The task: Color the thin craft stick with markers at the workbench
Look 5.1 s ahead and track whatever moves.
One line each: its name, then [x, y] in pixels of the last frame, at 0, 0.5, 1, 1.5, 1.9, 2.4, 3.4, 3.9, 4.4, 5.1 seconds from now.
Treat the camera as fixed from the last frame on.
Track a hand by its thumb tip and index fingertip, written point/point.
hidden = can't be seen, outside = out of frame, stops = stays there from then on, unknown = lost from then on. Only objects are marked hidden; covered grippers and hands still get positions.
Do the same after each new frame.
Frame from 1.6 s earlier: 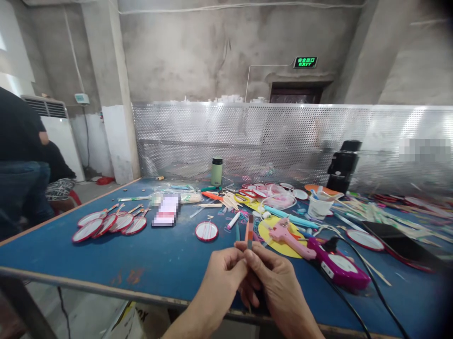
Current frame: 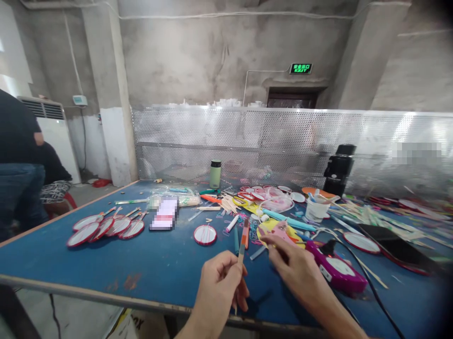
thin wooden craft stick with colored bands: [242, 250] [245, 253] stops
magenta marker: [271, 239] [303, 235] [298, 247] [294, 248] [294, 249] [295, 249] [293, 248] stops
left hand: [245, 262]/[245, 277] [251, 266]/[249, 279] [253, 269]/[250, 283] stops
right hand: [269, 245]/[260, 237] [307, 233]/[300, 226] [295, 244]/[292, 241] [291, 244]/[286, 242] [292, 243]/[287, 242] [292, 243]/[288, 245] [290, 241]/[286, 240] [289, 241]/[285, 241] [290, 241]/[286, 239] [291, 240]/[287, 238]

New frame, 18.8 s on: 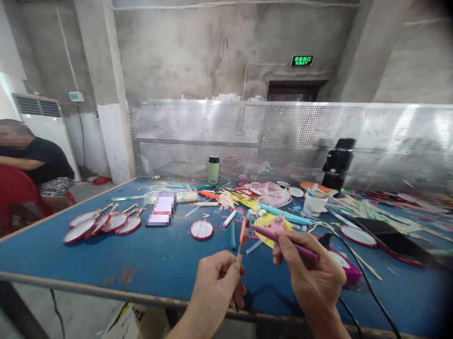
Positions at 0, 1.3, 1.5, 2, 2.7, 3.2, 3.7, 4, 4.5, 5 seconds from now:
thin wooden craft stick with colored bands: [241, 247] [241, 247] [241, 247] [241, 247] [241, 247] [240, 245] [219, 233] stops
magenta marker: [285, 242] [288, 243] [288, 242] [286, 243] [289, 243] [290, 236] [243, 225] [242, 227] [241, 230] [239, 233]
left hand: [246, 262]/[244, 276] [249, 261]/[245, 276] [248, 261]/[245, 275] [247, 261]/[244, 275] [246, 262]/[244, 276] [245, 259]/[243, 274] [220, 247]/[223, 257] stops
right hand: [281, 237]/[279, 236] [282, 238]/[280, 236] [283, 237]/[280, 236] [282, 238]/[279, 236] [282, 237]/[281, 235] [283, 235]/[280, 227] [255, 234]/[248, 232] [240, 239]/[240, 227] [251, 232]/[246, 236] [253, 214]/[253, 219]

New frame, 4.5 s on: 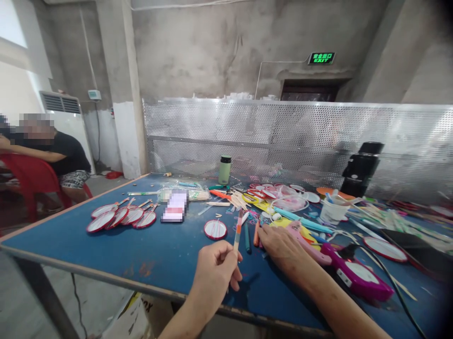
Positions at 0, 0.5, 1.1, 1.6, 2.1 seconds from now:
white marker with pink end: [245, 218] [245, 218] [253, 211] [259, 206] [285, 243]
right hand: [266, 236]/[261, 240] [270, 218]/[269, 223] [239, 225]/[242, 221] [258, 205]/[256, 208] [283, 241]/[279, 233]

